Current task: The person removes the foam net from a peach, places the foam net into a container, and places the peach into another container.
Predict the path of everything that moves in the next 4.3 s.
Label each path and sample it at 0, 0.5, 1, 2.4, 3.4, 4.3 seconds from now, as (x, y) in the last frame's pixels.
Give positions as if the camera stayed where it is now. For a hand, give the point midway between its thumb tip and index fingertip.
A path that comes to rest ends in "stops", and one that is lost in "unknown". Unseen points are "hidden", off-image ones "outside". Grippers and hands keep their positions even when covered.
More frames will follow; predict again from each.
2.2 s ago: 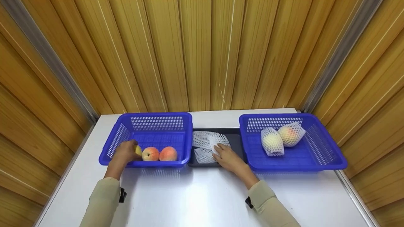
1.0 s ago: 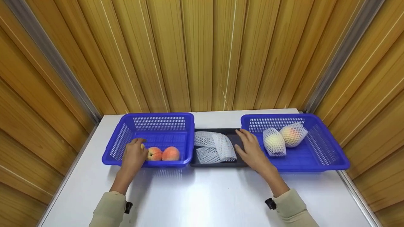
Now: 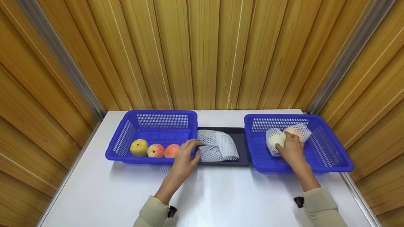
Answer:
pink and cream peach: (276, 141) (274, 142) (265, 147) (262, 143) (264, 138) (256, 141)
white foam net: (275, 141) (272, 141) (263, 146) (260, 142) (263, 136) (254, 140)
left hand: (203, 150) (228, 159) (250, 159) (258, 157) (258, 158) (240, 151)
right hand: (284, 140) (277, 143) (269, 145) (263, 146) (267, 140) (258, 143)

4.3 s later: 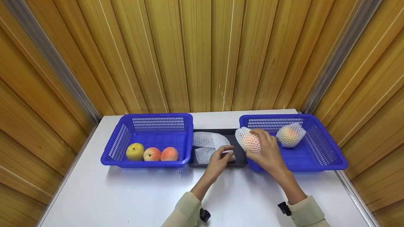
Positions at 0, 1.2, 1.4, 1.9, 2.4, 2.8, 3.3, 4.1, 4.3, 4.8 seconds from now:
pink and cream peach: (251, 142) (219, 178) (217, 181) (218, 175) (219, 174) (219, 170) (223, 162) stops
white foam net: (249, 141) (217, 177) (216, 181) (217, 175) (217, 174) (218, 170) (220, 162) stops
left hand: (236, 152) (207, 171) (204, 173) (200, 173) (203, 174) (206, 173) (207, 164) (218, 168) stops
right hand: (253, 143) (221, 180) (220, 183) (223, 178) (224, 177) (225, 173) (227, 166) stops

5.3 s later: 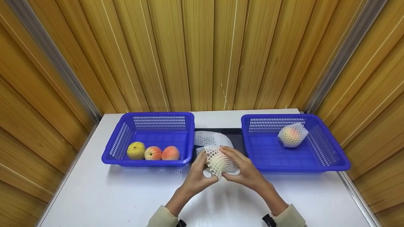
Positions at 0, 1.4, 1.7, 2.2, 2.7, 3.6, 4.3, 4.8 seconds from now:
pink and cream peach: (220, 163) (161, 138) (157, 136) (153, 132) (155, 137) (162, 136) (165, 138) (165, 138)
white foam net: (222, 162) (230, 140) (228, 136) (219, 141) (218, 142) (219, 142) (220, 146) (220, 146)
left hand: (220, 167) (166, 142) (164, 140) (160, 135) (164, 138) (164, 141) (173, 145) (191, 153)
right hand: (225, 165) (241, 141) (239, 137) (223, 146) (224, 141) (220, 151) (243, 144) (260, 143)

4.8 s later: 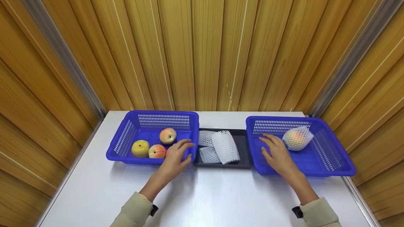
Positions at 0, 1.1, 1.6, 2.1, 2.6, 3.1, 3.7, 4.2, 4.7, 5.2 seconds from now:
yellow peach with blush: (296, 139) (295, 139) (296, 139) (296, 139) (293, 144) (289, 142) (290, 145) (290, 145) (289, 138) (279, 126)
white foam net: (298, 138) (294, 139) (296, 139) (296, 139) (293, 144) (288, 142) (290, 145) (290, 145) (289, 138) (278, 126)
left hand: (196, 152) (249, 158) (260, 156) stops
right hand: (264, 145) (297, 129) (303, 130) (303, 132) (296, 139) (294, 135) (286, 141) (285, 142) (284, 134) (275, 124)

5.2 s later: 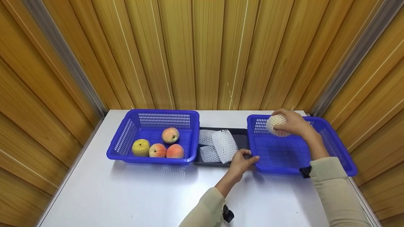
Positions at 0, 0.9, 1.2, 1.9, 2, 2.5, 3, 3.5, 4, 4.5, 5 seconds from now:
yellow peach with blush: (280, 125) (249, 140) (240, 152) (220, 185) (220, 186) (224, 176) (221, 178) (218, 182) (222, 163) stops
white foam net: (279, 125) (248, 140) (240, 152) (219, 185) (219, 186) (223, 176) (221, 179) (217, 182) (224, 163) stops
left hand: (259, 159) (227, 159) (217, 161) (204, 173) (203, 174) (202, 175) (207, 184) (208, 185) (206, 175) (211, 166) (217, 168)
right hand: (276, 124) (249, 145) (238, 160) (223, 194) (222, 194) (231, 179) (231, 180) (219, 187) (227, 165) (228, 161) (229, 160)

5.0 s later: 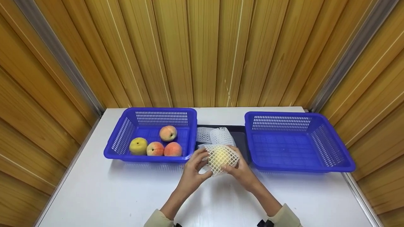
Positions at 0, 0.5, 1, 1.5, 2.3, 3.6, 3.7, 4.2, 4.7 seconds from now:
yellow peach with blush: (222, 158) (218, 159) (217, 159) (216, 159) (207, 155) (171, 143) (170, 143) (170, 144) (164, 135)
white foam net: (222, 159) (221, 159) (220, 159) (220, 158) (222, 155) (236, 139) (237, 138) (227, 140) (228, 141)
left hand: (215, 165) (218, 165) (218, 165) (218, 165) (210, 159) (178, 150) (177, 150) (177, 150) (171, 142)
right hand: (227, 158) (226, 158) (225, 159) (223, 160) (228, 158) (244, 144) (244, 142) (228, 145) (227, 150)

